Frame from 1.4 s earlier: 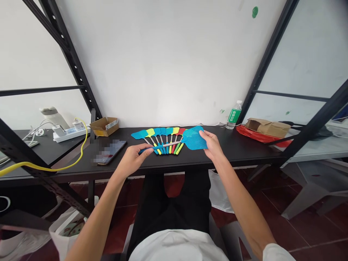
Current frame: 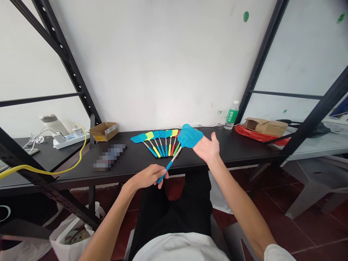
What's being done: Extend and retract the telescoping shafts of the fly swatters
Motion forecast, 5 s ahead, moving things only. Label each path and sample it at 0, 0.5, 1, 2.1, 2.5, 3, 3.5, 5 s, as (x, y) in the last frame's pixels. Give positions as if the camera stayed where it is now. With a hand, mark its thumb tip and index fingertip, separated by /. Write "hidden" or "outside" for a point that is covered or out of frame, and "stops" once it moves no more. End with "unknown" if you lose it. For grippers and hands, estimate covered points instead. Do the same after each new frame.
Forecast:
blue telescoping fly swatter: (179, 149) (181, 145) (210, 132) (214, 139) (219, 142) stops
blue telescoping fly swatter: (145, 144) (145, 144) (145, 144) (145, 144) (145, 144) (142, 146) (140, 141) (176, 152)
left hand: (169, 170)/(169, 180) (177, 160)/(177, 169) (177, 161)/(178, 162) (162, 162)/(161, 154) (161, 164)/(155, 154) (158, 164)/(148, 157) (156, 163)/(148, 156) (165, 160)/(165, 156)
right hand: (215, 130)/(195, 129) (198, 131)/(188, 133) (209, 137)/(208, 135) (210, 139)/(211, 136) (161, 145)/(162, 148) (146, 148)/(147, 146) (144, 144)/(146, 147) (177, 146)/(176, 149)

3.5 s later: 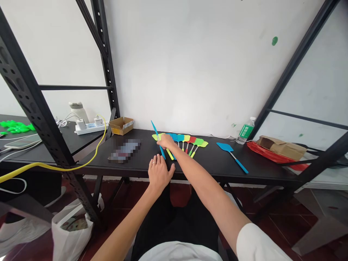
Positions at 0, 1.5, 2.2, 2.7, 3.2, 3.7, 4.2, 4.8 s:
blue telescoping fly swatter: (159, 140) (197, 157) (195, 158) (197, 157) (196, 159) (198, 156) stops
left hand: (171, 164)/(163, 156) (182, 162)/(181, 159) (186, 164)/(183, 173) (188, 164)/(185, 167) (187, 163)/(184, 173) (190, 167)/(186, 166) (187, 163)/(182, 173) (190, 165)/(185, 166)
right hand: (160, 144)/(161, 146) (196, 151)/(193, 154) (196, 153)/(194, 156) (197, 151)/(194, 155) stops

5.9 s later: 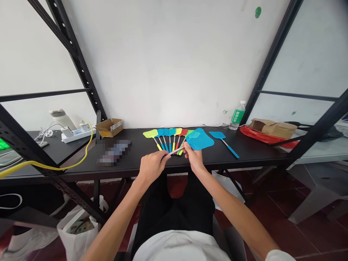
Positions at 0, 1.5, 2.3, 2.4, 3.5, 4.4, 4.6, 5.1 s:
blue telescoping fly swatter: (182, 148) (184, 146) (184, 145) (185, 146) (186, 145) (186, 144) stops
left hand: (169, 155)/(168, 157) (168, 154)/(166, 155) (167, 153)/(165, 155) (168, 154)/(166, 154) (166, 154)/(164, 152) (165, 153)/(163, 150) (164, 152)/(162, 152) (163, 151)/(160, 148)
right hand: (185, 142)/(184, 146) (189, 140)/(188, 143) (189, 140)/(188, 143) (190, 139)/(188, 143) (192, 138)/(190, 142) (195, 136)/(194, 140) stops

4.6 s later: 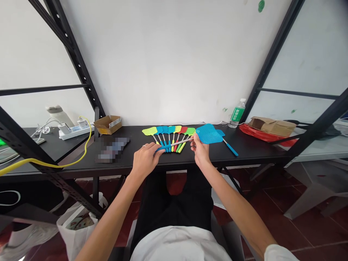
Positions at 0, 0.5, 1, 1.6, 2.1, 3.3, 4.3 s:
left hand: (163, 150)/(161, 149) (162, 149)/(160, 145) (158, 148)/(156, 145) (156, 148)/(156, 146) (155, 147)/(155, 148) (156, 146)/(153, 147) (153, 145)/(152, 146)

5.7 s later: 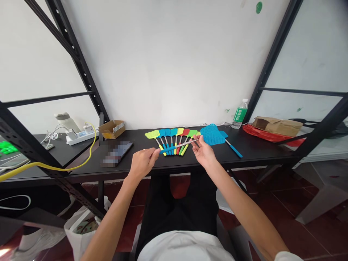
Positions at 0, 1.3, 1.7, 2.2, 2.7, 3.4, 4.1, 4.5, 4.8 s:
left hand: (159, 151)/(157, 159) (156, 148)/(154, 158) (158, 151)/(156, 157) (153, 146)/(151, 163) (156, 148)/(155, 160) (158, 149)/(157, 157) (157, 148)/(155, 159) (155, 146)/(153, 160) (158, 148)/(156, 158)
right hand: (199, 135)/(199, 136) (201, 133)/(195, 140) (202, 133)/(196, 139) (202, 133)/(195, 139) (202, 133)/(196, 140) (204, 132)/(198, 139) stops

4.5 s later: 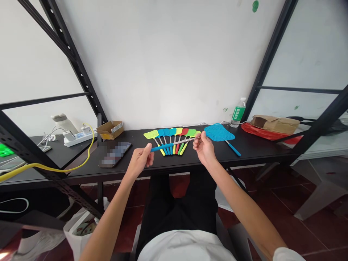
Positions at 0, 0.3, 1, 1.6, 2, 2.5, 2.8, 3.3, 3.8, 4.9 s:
left hand: (153, 146)/(151, 160) (156, 148)/(154, 158) (155, 148)/(154, 157) (155, 148)/(153, 156) (152, 147)/(151, 161) (154, 148)/(153, 157) (150, 146)/(148, 160) (151, 147)/(150, 159) (155, 151)/(153, 149) (150, 148)/(149, 157)

